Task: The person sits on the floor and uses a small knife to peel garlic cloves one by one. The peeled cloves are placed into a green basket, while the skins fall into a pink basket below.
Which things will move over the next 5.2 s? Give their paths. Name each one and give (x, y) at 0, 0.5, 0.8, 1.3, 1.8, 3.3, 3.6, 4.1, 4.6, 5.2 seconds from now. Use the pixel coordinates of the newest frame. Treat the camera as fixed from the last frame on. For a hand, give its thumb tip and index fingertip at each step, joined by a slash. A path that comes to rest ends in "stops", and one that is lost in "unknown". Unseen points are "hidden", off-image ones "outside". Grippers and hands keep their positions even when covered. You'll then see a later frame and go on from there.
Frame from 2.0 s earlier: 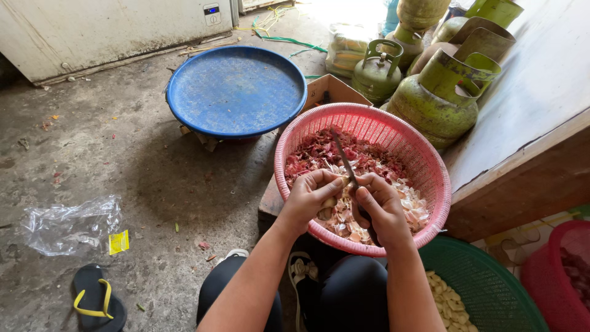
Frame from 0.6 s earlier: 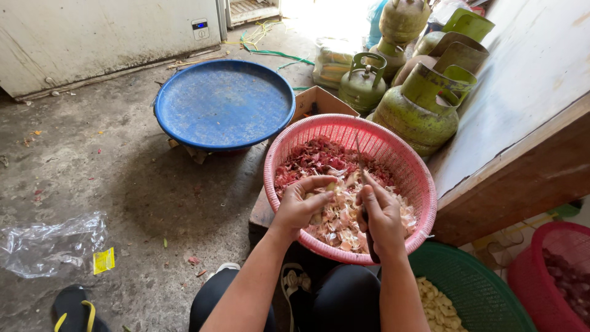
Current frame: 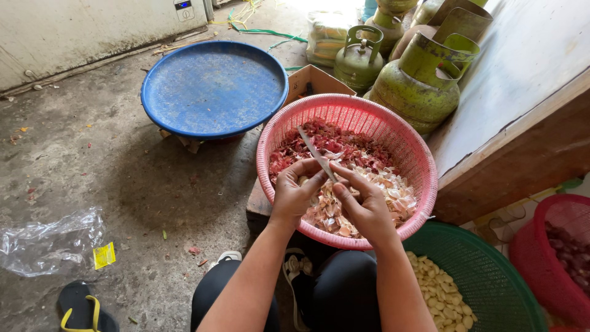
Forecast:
small kitchen knife: (332, 177) (334, 176) (353, 176) (331, 182) (332, 181) (420, 209) (521, 325) (445, 250) (359, 189) (373, 163)
garlic clove: (325, 168) (328, 169) (326, 168) (322, 167) (322, 167) (413, 219) (503, 315) hidden hidden hidden
garlic clove: hidden hidden hidden hidden hidden hidden hidden hidden (343, 191) (350, 163)
handful of garlic cloves: (304, 182) (306, 183) (305, 182) (303, 182) (304, 182) (338, 205) (357, 225) (354, 214) (333, 204) (330, 190)
left hand: (327, 172)/(327, 163) (330, 174)/(328, 163) (323, 173)/(324, 162) (321, 169)/(320, 161) (321, 170)/(321, 168) (359, 204)/(358, 190) (366, 204)/(371, 206) (352, 194)/(366, 200) (336, 178)/(347, 182) (342, 170)/(349, 160)
right hand: (336, 188)/(332, 166) (337, 184)/(332, 165) (354, 177)/(347, 160) (333, 193)/(331, 165) (332, 193)/(330, 161) (408, 220)/(408, 217) (502, 309)/(502, 313) (442, 267)/(436, 255) (339, 200)/(342, 193) (360, 165)/(356, 158)

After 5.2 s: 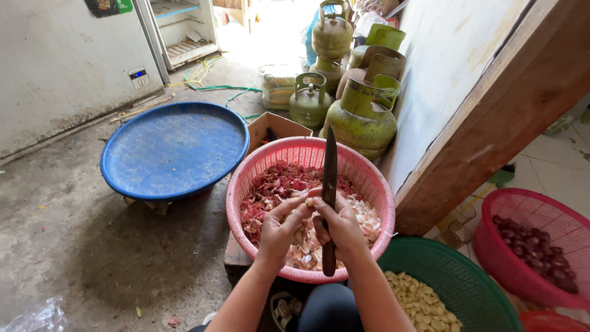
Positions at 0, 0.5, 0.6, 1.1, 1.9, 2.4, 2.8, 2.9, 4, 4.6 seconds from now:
small kitchen knife: (329, 198) (317, 207) (311, 210) (306, 213) (317, 208) (333, 208) (308, 210) (312, 214) (319, 212) (340, 209)
garlic clove: (310, 202) (300, 197) (299, 200) (296, 209) (305, 207) (309, 210) (303, 203) stops
handful of garlic cloves: (297, 231) (290, 223) (289, 224) (293, 233) (292, 234) (289, 219) (285, 213) stops
left hand: (304, 209)/(309, 198) (298, 203)/(297, 202) (298, 204)/(297, 203) (297, 207)/(300, 205) (299, 207)/(307, 209) (310, 215)/(310, 205) (306, 209)/(305, 201) (306, 208)/(306, 200) (302, 205)/(303, 197) (301, 205)/(301, 198)
right hand: (318, 202)/(313, 196) (324, 212)/(314, 193) (314, 220)/(310, 196) (305, 220)/(306, 205) (326, 210)/(319, 219) (337, 204)/(328, 206) (316, 217)/(307, 203) (317, 216)/(308, 203) (324, 210)/(313, 197) (325, 219)/(327, 217)

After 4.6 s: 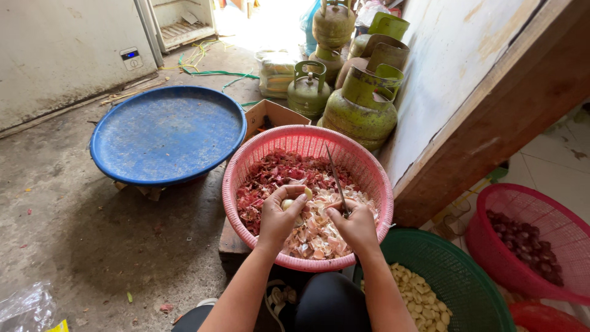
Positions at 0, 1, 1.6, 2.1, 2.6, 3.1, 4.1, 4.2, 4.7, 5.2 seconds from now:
small kitchen knife: (343, 201) (415, 245) (321, 204) (338, 197) (313, 209) (315, 203) (326, 214) (322, 210) (325, 202) (332, 202)
handful of garlic cloves: (288, 205) (316, 229) (295, 210) (294, 218) (291, 224) (292, 212) (289, 208) stops
left hand: (305, 196)/(305, 189) (305, 201)/(328, 215) (302, 194)/(307, 191) (313, 203)/(318, 200) (305, 202)/(305, 202) (312, 200)/(313, 201) (310, 200)/(310, 193) stops
right hand: (328, 211)/(330, 208) (390, 254)/(404, 232) (305, 217)/(304, 212) (318, 208)/(320, 189) (313, 218)/(312, 193) (319, 209)/(317, 205) (329, 207)/(326, 185) (322, 211)/(320, 187) (331, 205)/(319, 191) (337, 202)/(326, 190)

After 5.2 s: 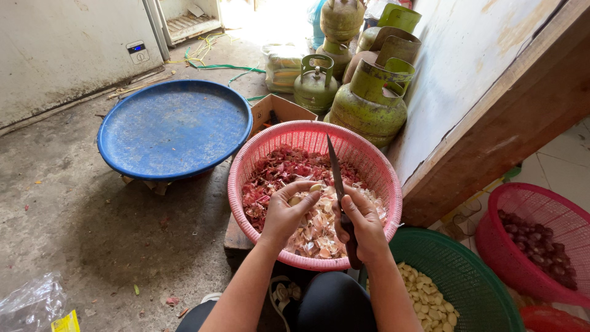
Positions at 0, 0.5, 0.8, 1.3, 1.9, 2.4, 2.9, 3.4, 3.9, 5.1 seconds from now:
small kitchen knife: (341, 198) (330, 202) (332, 202) (345, 205) (340, 211) (351, 199) (360, 225) (452, 265) (315, 207) (344, 195)
garlic clove: (316, 188) (316, 192) (312, 189) (310, 189) (316, 190) (316, 192) (336, 215) hidden hidden hidden
handful of garlic cloves: (295, 201) (296, 202) (298, 209) (298, 212) (304, 212) (299, 209) (311, 224) (309, 222) (298, 207) (302, 215)
left hand: (319, 194)/(319, 187) (320, 197)/(316, 190) (310, 192)/(314, 191) (305, 189)/(310, 183) (316, 191)/(320, 193) (314, 192)/(317, 193) (333, 211)/(335, 214) (329, 221)/(326, 213) (280, 182)/(304, 181) (304, 190)/(315, 179)
right hand: (346, 199)/(334, 186) (334, 205)/(323, 188) (338, 203)/(326, 190) (346, 199)/(337, 180) (342, 201)/(335, 183) (340, 205)/(340, 197) (334, 221)/(342, 212) (428, 264)/(431, 254) (299, 222)/(309, 204) (329, 200)/(321, 196)

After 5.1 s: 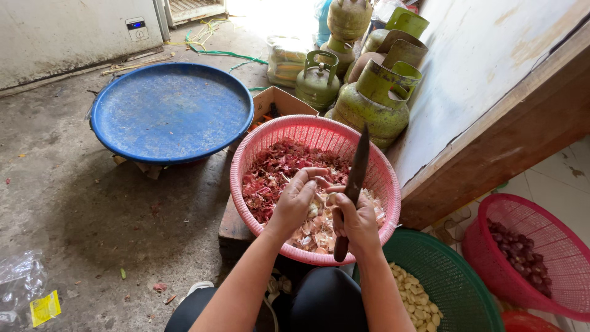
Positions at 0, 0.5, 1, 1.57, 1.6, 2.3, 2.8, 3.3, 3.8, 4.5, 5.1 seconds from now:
small kitchen knife: (353, 192) (359, 192) (333, 200) (333, 198) (333, 198) (357, 199) (334, 209) (333, 207) (338, 202) (347, 203) (356, 203)
garlic clove: (321, 187) (331, 192) (325, 188) (328, 195) (328, 194) (331, 200) (326, 188) (325, 189) (322, 187) (322, 188) (316, 189)
handful of garlic cloves: (309, 208) (309, 201) (300, 198) (301, 202) (301, 201) (304, 203) (304, 198) (304, 199) (300, 198) (299, 201) (293, 199)
left hand: (313, 184)/(324, 175) (332, 194)/(330, 190) (322, 190)/(326, 186) (326, 199)/(329, 194) (326, 199)/(329, 193) (330, 206)/(329, 196) (327, 195)/(326, 183) (328, 193)/(326, 188) (317, 186)/(321, 181) (324, 194)/(325, 184) (311, 184)/(316, 189)
right hand: (338, 196)/(330, 191) (353, 194)/(346, 178) (334, 211)/(336, 183) (336, 207)/(333, 200) (337, 207)/(334, 201) (365, 199)/(355, 203) (336, 210)/(333, 185) (335, 208)/(330, 188) (344, 204)/(333, 191) (353, 198)/(342, 190) (339, 207)/(341, 202)

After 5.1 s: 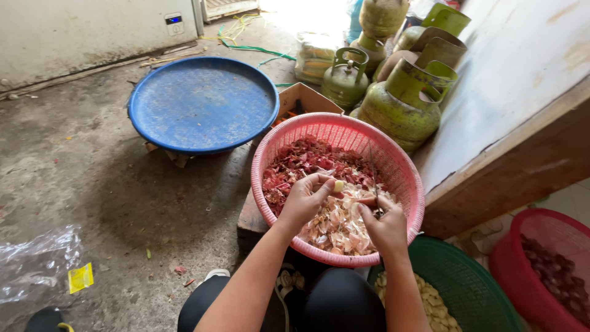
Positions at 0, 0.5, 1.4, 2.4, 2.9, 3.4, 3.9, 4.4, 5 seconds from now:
small kitchen knife: (377, 203) (389, 218) (437, 285) (360, 230) (375, 221) (375, 232) (361, 235) (362, 227) (378, 237)
garlic clove: (337, 186) (361, 222) (416, 294) hidden hidden hidden hidden hidden hidden
garlic clove: hidden hidden hidden (340, 222) (356, 216) (351, 214) (345, 221) (356, 221) (362, 223)
handful of garlic cloves: (313, 194) (335, 230) (320, 230) (331, 233) (330, 234) (329, 228) (328, 232) (332, 230) (334, 229)
left hand: (333, 181)/(338, 185) (360, 224)/(361, 227) (315, 214)/(327, 208) (333, 211)/(346, 209) (347, 222)/(354, 210) (349, 217)/(348, 207) (347, 219)/(346, 214) (355, 223)/(353, 222) (357, 223)/(357, 221)
right hand: (359, 206)/(361, 201) (363, 229)/(363, 218) (415, 280)/(421, 268) (345, 234)/(341, 226) (366, 218)/(357, 224) (378, 227)/(356, 220) (360, 243)/(359, 212) (367, 233)/(360, 225) (389, 239)/(377, 240)

